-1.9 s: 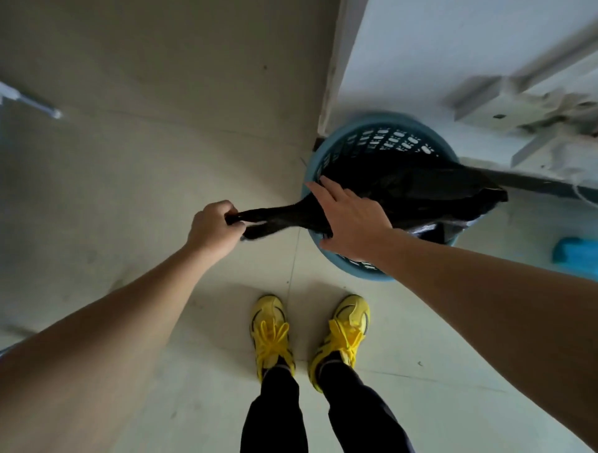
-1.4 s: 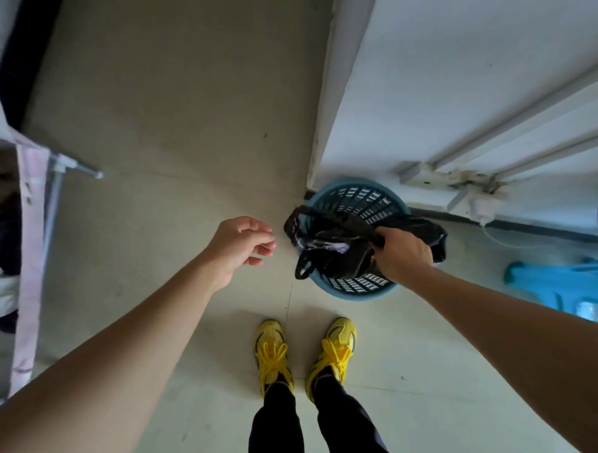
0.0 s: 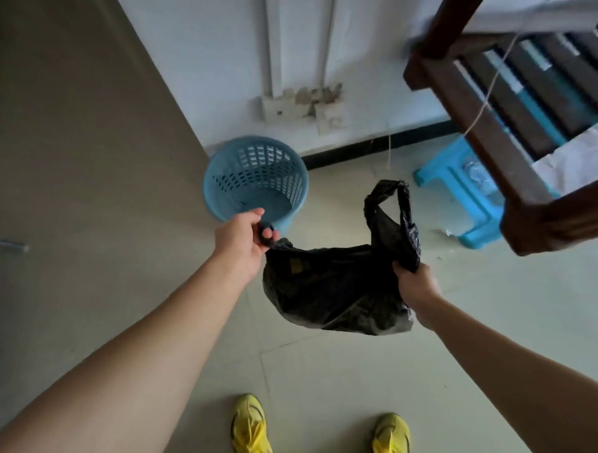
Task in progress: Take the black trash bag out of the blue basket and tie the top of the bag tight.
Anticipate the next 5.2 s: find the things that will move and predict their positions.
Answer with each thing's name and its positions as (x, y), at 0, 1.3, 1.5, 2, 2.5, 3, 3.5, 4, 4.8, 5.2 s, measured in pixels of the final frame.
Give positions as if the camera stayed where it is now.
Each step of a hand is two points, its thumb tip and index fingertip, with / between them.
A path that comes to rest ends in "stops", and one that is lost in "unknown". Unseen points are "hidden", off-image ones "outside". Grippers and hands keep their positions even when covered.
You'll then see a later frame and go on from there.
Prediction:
black trash bag: (336, 288) (340, 306) (336, 303) (341, 302) (343, 314) (342, 317) (343, 319) (341, 315) (340, 301) (342, 302)
left hand: (261, 222)/(262, 216) (310, 274)/(310, 266) (305, 263)/(309, 259) (313, 260)/(323, 266) (329, 275)/(329, 269) (335, 293)/(348, 284) (334, 281)/(331, 284) (324, 278)/(329, 274) (299, 266)/(300, 272) (340, 290)/(320, 283)
right hand: (395, 261)/(390, 264) (382, 272)/(379, 268) (361, 272)/(364, 274) (383, 260)/(373, 265) (351, 279)/(348, 281) (352, 264)/(352, 273) (345, 279)/(352, 284) (346, 273)/(346, 277) (402, 278)/(407, 286) (374, 274)/(369, 281)

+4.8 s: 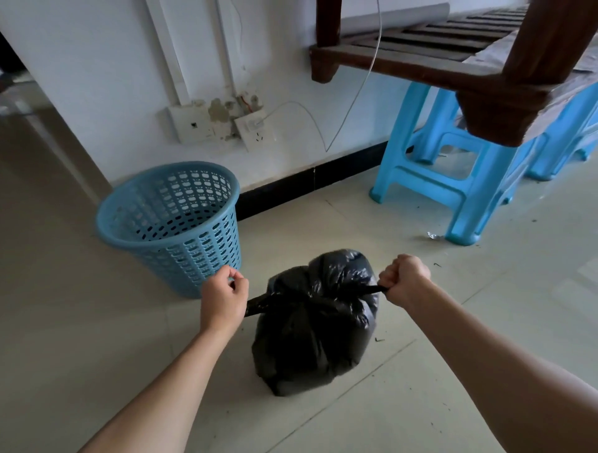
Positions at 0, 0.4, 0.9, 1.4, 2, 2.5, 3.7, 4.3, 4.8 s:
black trash bag: (315, 322) (318, 322) (320, 324) (327, 336) (307, 351) (296, 360) (293, 348) (299, 347) (305, 350)
left hand: (237, 278)/(239, 286) (308, 300)/(278, 304) (285, 298)/(277, 312) (294, 237)/(299, 235) (276, 266)/(269, 258) (273, 259)/(273, 266) (298, 304)/(302, 298) (284, 312)/(287, 310) (305, 300)/(314, 291)
right hand: (394, 265)/(403, 267) (349, 257)/(347, 276) (326, 254)/(322, 271) (293, 299)/(321, 294) (295, 289)/(301, 301) (321, 279)/(320, 287) (326, 291)/(331, 289) (310, 286)/(313, 290) (355, 285)/(350, 290)

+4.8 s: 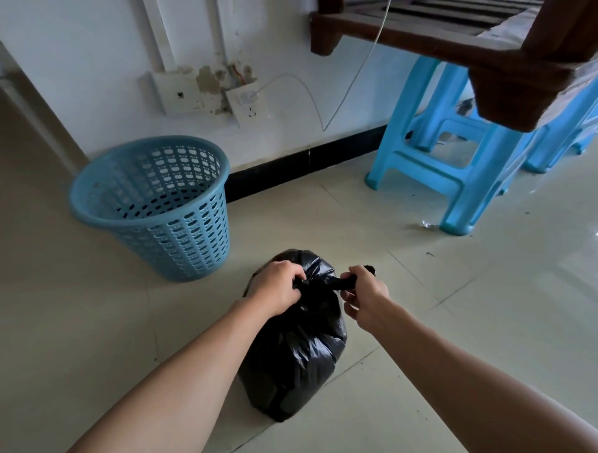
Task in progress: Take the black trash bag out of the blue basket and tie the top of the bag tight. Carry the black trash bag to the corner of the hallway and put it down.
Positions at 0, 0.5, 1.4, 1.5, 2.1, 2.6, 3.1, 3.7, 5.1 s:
black trash bag: (294, 338) (297, 338) (295, 336) (296, 335) (283, 302) (415, 54) hidden hidden hidden
left hand: (297, 288)/(306, 278) (303, 285)/(298, 285) (271, 297)/(273, 300) (270, 296)/(274, 297) (212, 343)/(215, 347) outside unknown
right hand: (348, 273)/(343, 278) (358, 254)/(358, 260) (374, 261)/(374, 260) (374, 246)/(363, 254) (322, 262)/(324, 259) (496, 29)/(434, 100) unknown

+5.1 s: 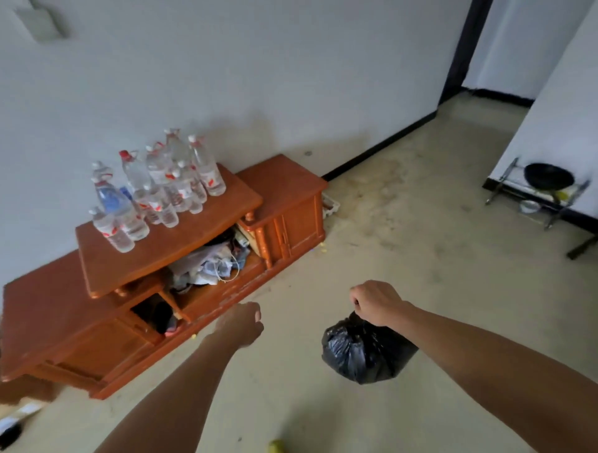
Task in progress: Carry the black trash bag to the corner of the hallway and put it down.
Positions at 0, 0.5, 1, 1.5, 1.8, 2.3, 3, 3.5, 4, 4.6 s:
black trash bag: (365, 349) (376, 224) (418, 184) (442, 131) (454, 99) (479, 80) (492, 57) (495, 53) (479, 60) (460, 83)
left hand: (259, 321)/(260, 317) (317, 183)/(319, 185) (379, 140)/(378, 142) (409, 108)/(407, 110) (431, 80)/(429, 82) (461, 65)/(459, 67) (473, 49)/(471, 52) (476, 47)/(474, 49) (469, 57)/(466, 60) (464, 79)/(462, 81)
right hand: (360, 300)/(360, 303) (394, 196)/(392, 199) (429, 158)/(428, 160) (457, 115)/(457, 116) (474, 83)/(474, 84) (491, 66)/(490, 68) (506, 47)/(505, 49) (500, 47)/(498, 49) (487, 54)/(485, 57) (463, 78)/(461, 80)

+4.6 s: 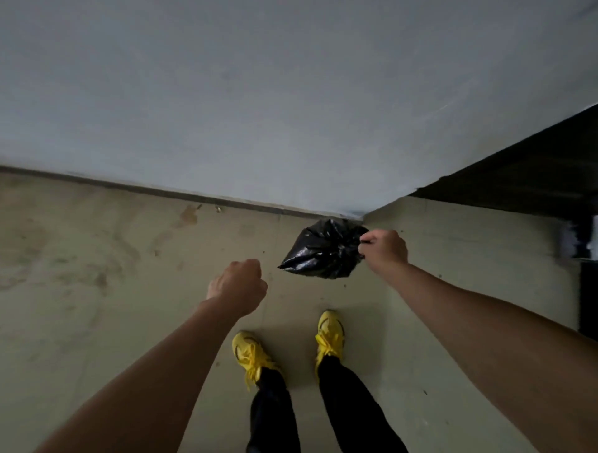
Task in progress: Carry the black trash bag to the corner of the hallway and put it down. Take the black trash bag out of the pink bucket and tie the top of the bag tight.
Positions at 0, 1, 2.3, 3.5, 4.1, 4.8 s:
black trash bag: (325, 249) (300, 266) hidden hidden hidden hidden
left hand: (262, 275)/(260, 272) (158, 332)/(162, 326) unknown
right hand: (362, 246)/(359, 241) (291, 286)/(291, 285) unknown

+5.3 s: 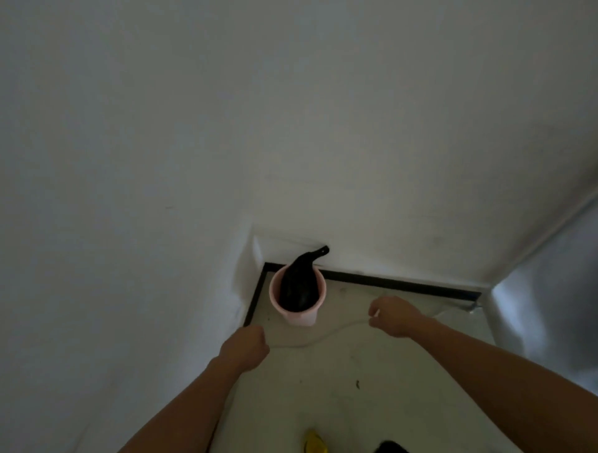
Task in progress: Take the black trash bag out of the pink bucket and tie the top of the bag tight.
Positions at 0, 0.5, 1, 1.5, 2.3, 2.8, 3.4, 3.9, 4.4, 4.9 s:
black trash bag: (299, 283) (299, 283) (299, 283) (302, 279) (302, 270) (296, 288) (311, 361) (305, 383) (295, 400) (297, 411)
left hand: (264, 345)/(261, 347) (274, 267)/(273, 268) (286, 274)/(286, 276) (301, 277)/(288, 266) (288, 281)/(290, 280) (275, 292)/(279, 286) (281, 357)/(285, 353) (277, 389)/(285, 385) (260, 385)/(264, 387) (279, 397)/(280, 393)
right hand: (368, 323)/(371, 317) (337, 251)/(338, 251) (324, 253)/(324, 249) (323, 258)/(324, 260) (326, 252)/(329, 251) (335, 266)/(335, 269) (347, 326)/(344, 327) (353, 391)/(358, 377) (320, 368)/(317, 364) (311, 373)/(312, 368)

